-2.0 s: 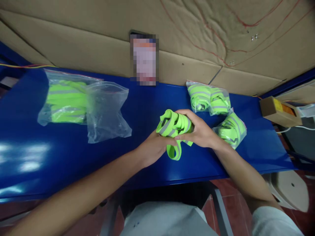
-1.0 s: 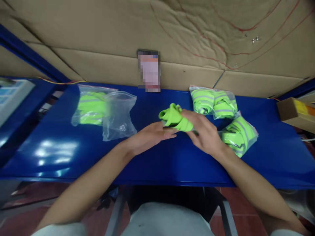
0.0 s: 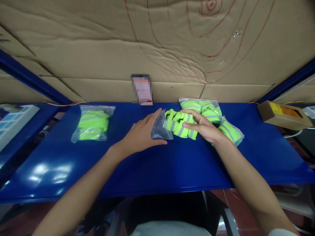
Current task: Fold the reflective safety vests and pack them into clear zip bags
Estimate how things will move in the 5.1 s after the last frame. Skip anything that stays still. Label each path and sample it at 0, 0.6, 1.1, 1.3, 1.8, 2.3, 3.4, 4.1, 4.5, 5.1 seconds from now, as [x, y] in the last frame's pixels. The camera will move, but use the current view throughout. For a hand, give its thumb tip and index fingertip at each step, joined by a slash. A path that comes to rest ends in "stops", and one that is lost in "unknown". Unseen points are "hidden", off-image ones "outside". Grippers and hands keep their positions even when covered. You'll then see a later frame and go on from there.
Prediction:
neon green reflective vest: [181, 125] [180, 138] [175, 137] [170, 138] [145, 139] [154, 146] [157, 147] [155, 144] [157, 146] [160, 150]
clear zip bag: [161, 127] [145, 130] [144, 130] [152, 135] [153, 140] [154, 145] [156, 142] [156, 138] [158, 140] [160, 144]
left hand: [166, 141]/[161, 109] [166, 144]/[167, 120] [168, 146]/[170, 122] [173, 151]/[172, 125] [177, 155]/[178, 132] [162, 146]/[164, 126] [158, 123]/[159, 125] [155, 122]/[155, 124] [157, 124]/[158, 126] [161, 128]/[161, 130]
right hand: [182, 125]/[180, 112] [179, 141]/[175, 127] [168, 140]/[174, 124] [164, 140]/[174, 129] [162, 149]/[161, 146] [172, 135]/[158, 137] [176, 131]/[179, 132] [176, 129]/[180, 131] [175, 129]/[178, 131] [173, 133]/[177, 134]

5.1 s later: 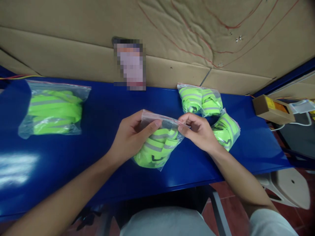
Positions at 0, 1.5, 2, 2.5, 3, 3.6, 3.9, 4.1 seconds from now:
neon green reflective vest: [157, 146] [158, 163] [150, 165] [148, 167] [154, 161] [87, 108] stops
clear zip bag: [157, 140] [157, 160] [148, 163] [147, 165] [153, 158] [83, 107] stops
neon green reflective vest: [55, 112] [55, 112] [55, 112] [55, 112] [55, 112] [55, 112] [31, 118] outside
clear zip bag: [55, 109] [55, 109] [55, 109] [55, 109] [55, 109] [55, 109] [32, 116] outside
left hand: [162, 122]/[160, 123] [170, 132]/[170, 132] [164, 126]/[163, 136] [157, 115]/[162, 126] [158, 115]/[161, 121] [80, 88]/[38, 64] [52, 114]/[6, 96] outside
right hand: [176, 128]/[180, 129] [172, 132]/[173, 134] [170, 133]/[172, 133] [172, 129]/[176, 133] [176, 124]/[184, 132] [170, 125]/[169, 119] [161, 136]/[159, 130] [138, 137]/[136, 126]

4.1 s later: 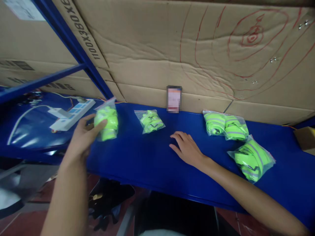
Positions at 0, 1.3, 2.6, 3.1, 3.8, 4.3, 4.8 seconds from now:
neon green reflective vest: [107, 123] [178, 154] [170, 154] [177, 163] [175, 166] [180, 152] [181, 158]
clear zip bag: [107, 120] [181, 152] [172, 154] [177, 161] [175, 164] [182, 151] [178, 158]
left hand: [109, 120]/[100, 114] [189, 142]/[187, 136] [193, 158]/[186, 161] [196, 157]/[191, 161] [194, 157]/[185, 162] [191, 145]/[185, 152] [192, 183]/[196, 156]
right hand: [171, 143]/[170, 136] [197, 143]/[195, 147] [189, 145]/[191, 154] [192, 148]/[193, 154] [192, 156]/[193, 159] [200, 145]/[204, 148] [189, 161]/[191, 160]

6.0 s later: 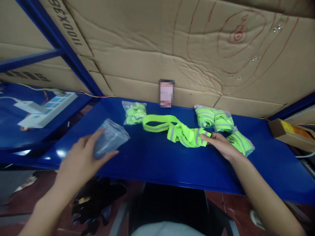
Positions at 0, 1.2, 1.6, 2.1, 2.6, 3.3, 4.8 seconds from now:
neon green reflective vest: [135, 113] [157, 128] [172, 155] [168, 156] [166, 154] [175, 159] [175, 173]
clear zip bag: [134, 113] [160, 125] [174, 156] [168, 158] [166, 158] [177, 164] [137, 170]
clear zip bag: [110, 138] [108, 116] stops
left hand: [116, 148]/[105, 128] [151, 123]/[153, 111] [175, 152]/[181, 132] [186, 176]/[185, 175] [173, 171]/[174, 174] [175, 170]/[178, 144] [127, 165]/[130, 154]
right hand: [199, 136]/[202, 141] [160, 147]/[168, 125] [189, 158]/[187, 160] [186, 173]/[187, 174] [183, 173]/[187, 176] [189, 171]/[190, 167] [194, 171]/[193, 162]

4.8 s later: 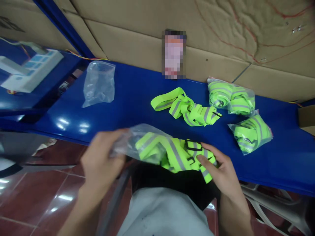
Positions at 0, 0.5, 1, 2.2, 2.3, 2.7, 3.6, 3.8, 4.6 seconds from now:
neon green reflective vest: [175, 154] [177, 130] stops
clear zip bag: [138, 144] [136, 130] [133, 110] stops
neon green reflective vest: [251, 133] [251, 133] [255, 134] [276, 172] [265, 165] [275, 172] [243, 173] [236, 169] [243, 177]
clear zip bag: [251, 132] [251, 132] [254, 133] [285, 178] [272, 169] [283, 181] [247, 177] [241, 175] [238, 174]
right hand: [197, 156]/[196, 146] [201, 146]/[217, 127] [248, 151]/[251, 142] [282, 204]/[284, 205] [277, 205]/[282, 206] [291, 211]/[289, 213] [267, 193]/[262, 191] [259, 193]/[253, 187] [256, 199]/[254, 174]

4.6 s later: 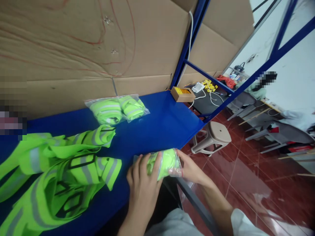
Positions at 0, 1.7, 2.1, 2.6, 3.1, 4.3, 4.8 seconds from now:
neon green reflective vest: [62, 191] [62, 191] [29, 203] [132, 136] [134, 129] stops
neon green reflective vest: [161, 163] [98, 158] [111, 149] [164, 127] [156, 127] stops
neon green reflective vest: [133, 108] [133, 108] [133, 108] [133, 108] [133, 108] [132, 178] [150, 175]
clear zip bag: [134, 108] [134, 108] [134, 108] [134, 108] [134, 108] [133, 190] [157, 181]
right hand: [168, 174]/[166, 154] [128, 154]/[128, 132] [54, 217]/[32, 178] [138, 146]/[132, 127] [134, 98]/[139, 96] outside [126, 196]/[130, 198]

